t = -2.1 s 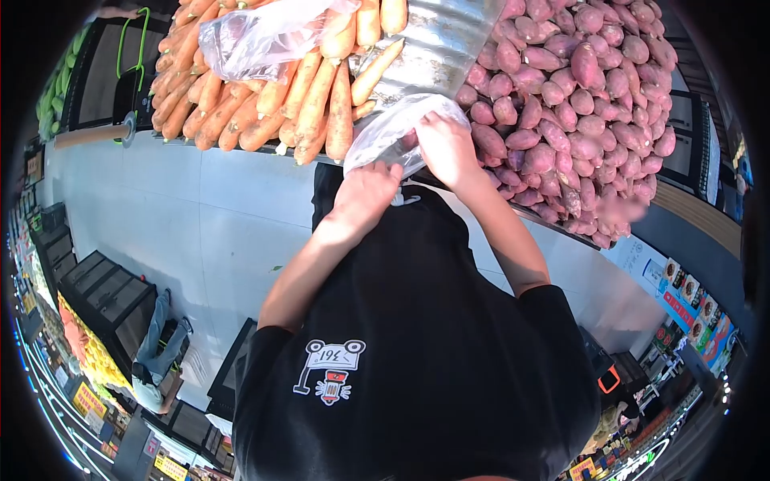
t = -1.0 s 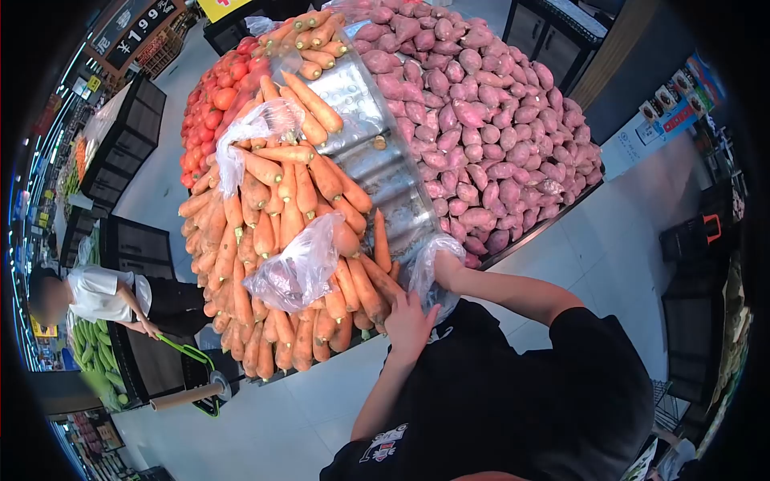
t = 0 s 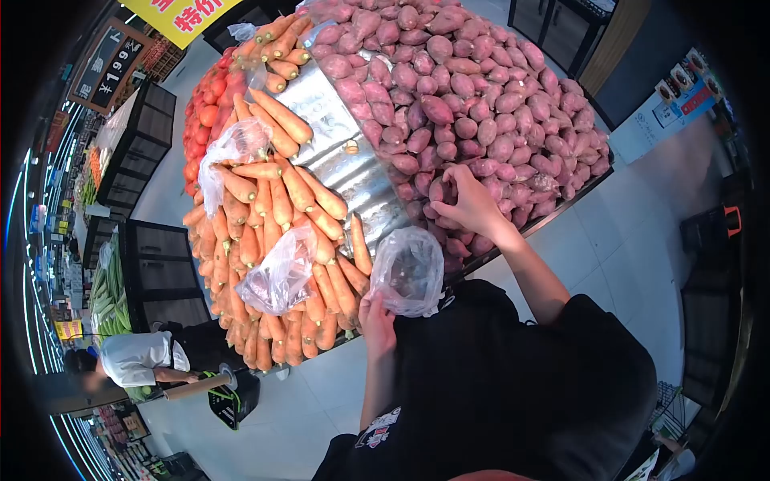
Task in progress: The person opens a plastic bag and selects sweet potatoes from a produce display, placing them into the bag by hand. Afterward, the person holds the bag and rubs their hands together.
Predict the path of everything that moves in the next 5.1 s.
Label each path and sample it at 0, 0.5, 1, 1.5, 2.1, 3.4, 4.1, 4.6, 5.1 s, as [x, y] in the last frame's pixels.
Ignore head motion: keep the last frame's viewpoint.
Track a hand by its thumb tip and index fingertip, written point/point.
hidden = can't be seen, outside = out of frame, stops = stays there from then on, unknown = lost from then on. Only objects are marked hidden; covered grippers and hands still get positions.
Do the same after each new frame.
clear plastic bag: [407, 272] [406, 273] [397, 272] [404, 275] [405, 278] [405, 260] [393, 277] [391, 276] [405, 283]
small purple sweet potato: [449, 192] [447, 177] [440, 176] [440, 176] [440, 176] [440, 176] hidden hidden hidden
purple sweet potato: hidden hidden hidden hidden hidden [448, 258] [387, 49] hidden hidden
left hand: [377, 293]/[377, 287] [387, 301]/[378, 298] [381, 301]/[379, 292] [380, 282]/[387, 267] [375, 289]/[380, 271] [353, 306]/[353, 303] [353, 318]/[352, 318] [374, 300]/[376, 310] [398, 326]/[392, 343]
right hand: [436, 204]/[448, 178] [447, 178]/[447, 170] [404, 284]/[399, 287] [399, 298]/[392, 299] [406, 291]/[395, 287] [465, 268]/[440, 265] [380, 57]/[383, 36] [374, 182]/[365, 146] [445, 235]/[423, 220]

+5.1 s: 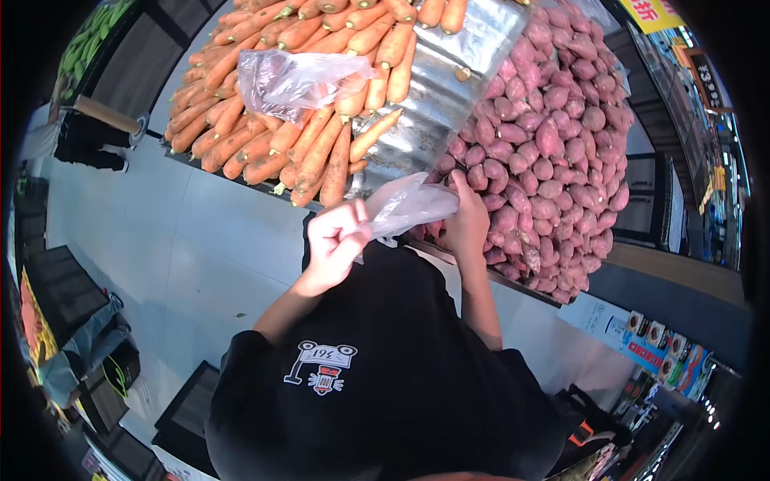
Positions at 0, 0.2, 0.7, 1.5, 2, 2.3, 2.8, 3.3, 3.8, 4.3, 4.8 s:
clear plastic bag: [407, 206] [397, 216] [377, 240] [408, 171] outside outside outside stops
plastic bag of sweet potatoes: [298, 82] [298, 82] [298, 82] [298, 82] [298, 82] [298, 82] [298, 82] [298, 82] [293, 83] [230, 93] [245, 158]
left hand: [368, 233]/[343, 241] [355, 240]/[331, 212] [343, 241]/[351, 223] [347, 220]/[354, 185] [199, 156]/[190, 155] [187, 161]/[180, 157] [143, 181]/[164, 108] [181, 129]/[236, 125] [198, 144]/[217, 121] [206, 154]/[207, 115] [225, 224]/[243, 188]
right hand: [451, 207]/[453, 178] [465, 228]/[460, 206] [429, 248]/[424, 241] [398, 152]/[370, 164] outside outside [149, 126]/[175, 88] [169, 131]/[192, 75] [310, 83]/[330, 68] [251, 38]/[254, 47] [305, 111]/[309, 152]

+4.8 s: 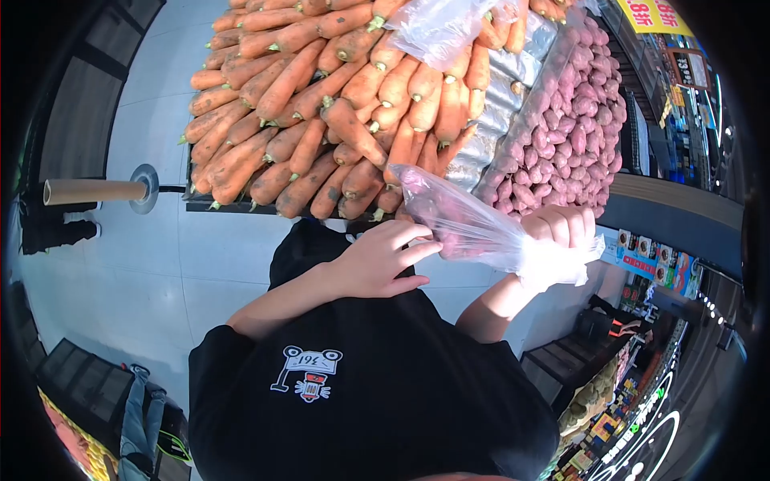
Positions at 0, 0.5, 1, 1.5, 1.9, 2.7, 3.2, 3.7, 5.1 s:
plastic bag of sweet potatoes: [481, 231] [509, 222] [506, 199] [489, 202] [485, 213] [470, 201] [466, 200] [483, 194] [479, 197]
left hand: [423, 282]/[438, 246] [470, 260]/[474, 237] [483, 219]/[480, 206] [493, 235]/[488, 219] [483, 207]/[473, 211] [463, 209]/[463, 210] [468, 187]/[470, 180] [490, 215]/[501, 182] [463, 175]/[464, 169]
right hand: [596, 230]/[584, 245] [587, 218]/[582, 230] [543, 196]/[536, 206] [508, 232]/[510, 233] [511, 244]/[512, 240] [495, 215]/[496, 205] [487, 206]/[484, 197] [492, 184]/[489, 183] [495, 202]/[493, 196]

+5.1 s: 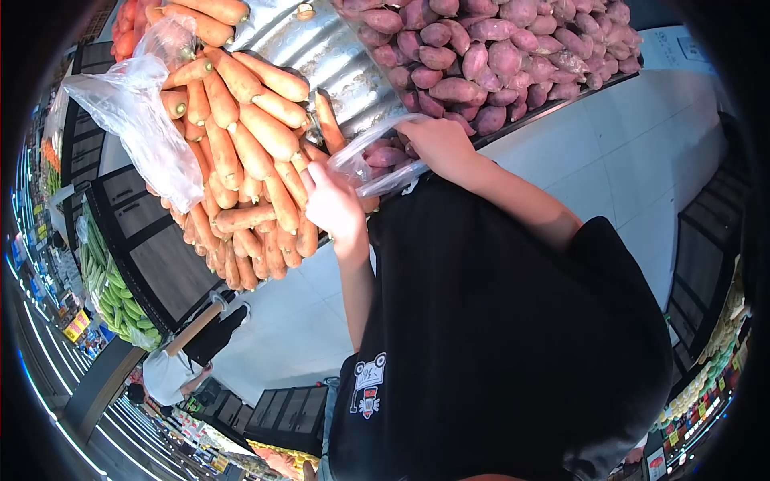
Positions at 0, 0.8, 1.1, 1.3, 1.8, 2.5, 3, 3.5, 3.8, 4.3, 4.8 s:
plastic bag of sweet potatoes: [379, 160] [365, 152] [372, 152] [377, 153] [381, 155] [386, 153] [385, 156] [375, 149] [375, 149] [382, 156] [380, 153]
purple sweet potato: hidden hidden hidden [418, 141] [461, 120] [458, 116] stops
plump purple sweet potato: hidden hidden hidden hidden hidden hidden hidden [391, 150] [401, 143] [479, 29] [481, 10]
left hand: [329, 170]/[322, 166] [362, 172]/[359, 156] [357, 171]/[360, 153] [369, 169]/[375, 152] [397, 167]/[395, 161] [411, 167]/[408, 163] [404, 164]/[398, 164] [385, 156]/[376, 146] [392, 151]/[381, 137] [384, 168]/[384, 161] [381, 159]/[379, 149]
right hand: [412, 142]/[406, 136] [385, 164]/[384, 157] [389, 164]/[390, 153] [422, 154]/[423, 127] [456, 129]/[465, 112] [455, 123]/[460, 116] [454, 123]/[456, 106] [433, 141]/[432, 118] [412, 158]/[398, 123] [474, 38]/[493, 16] [482, 19]/outside

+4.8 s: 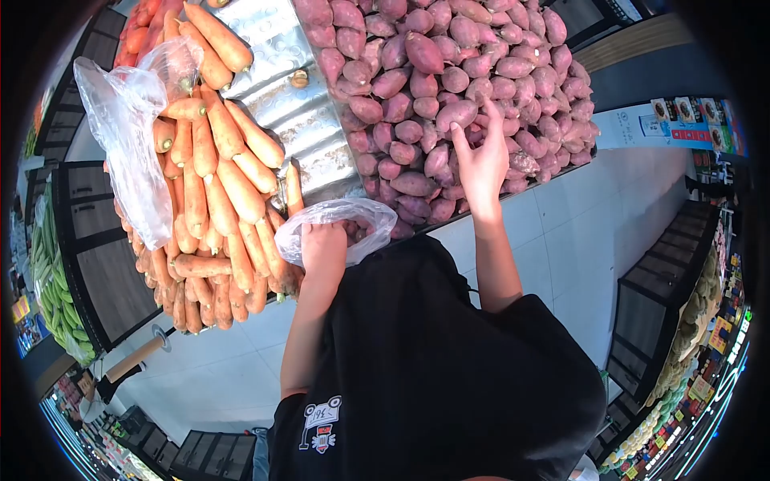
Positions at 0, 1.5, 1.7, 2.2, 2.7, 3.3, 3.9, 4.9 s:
pale-tipped purple sweet potato: hidden hidden hidden [343, 237] [329, 237] [343, 251] [394, 39] [414, 7]
left hand: [337, 236]/[336, 226] [338, 228]/[336, 219] [344, 234]/[339, 226] [346, 249]/[335, 227] [318, 238]/[318, 215] [337, 247]/[337, 224] [340, 249]/[336, 251] [333, 234]/[333, 231]
right hand: [454, 127]/[481, 105] [461, 133]/[476, 124] [462, 134]/[477, 125] [464, 133]/[476, 127] [380, 238]/[381, 186] [357, 274]/[331, 231] [397, 54]/[414, 34] [410, 14]/[418, 2]

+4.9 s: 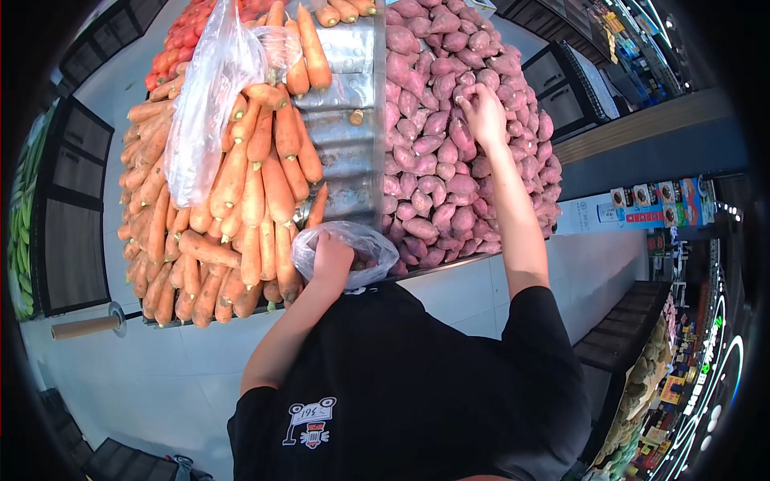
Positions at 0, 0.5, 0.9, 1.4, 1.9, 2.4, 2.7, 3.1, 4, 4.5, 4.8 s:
oblong purple sweet potato: hidden hidden hidden [356, 248] [361, 243] [398, 247] [490, 168] [476, 164] hidden hidden hidden
left hand: [340, 258]/[339, 256] [333, 260]/[330, 257] [346, 263]/[347, 255] [350, 247]/[353, 237] [353, 246]/[356, 233] [374, 272]/[370, 245] [348, 265]/[346, 261] [344, 262]/[344, 260] [335, 274]/[337, 266] [366, 267]/[363, 235] [367, 273]/[369, 236]
right hand: [460, 99]/[468, 92] [440, 127]/[455, 112] [373, 249]/[378, 229] [375, 263]/[374, 238] [380, 257]/[384, 248] [394, 260]/[400, 237] [477, 170]/[498, 169] [467, 166]/[482, 161] [401, 231]/[408, 213] [382, 259]/[384, 227] [384, 279]/[378, 231]

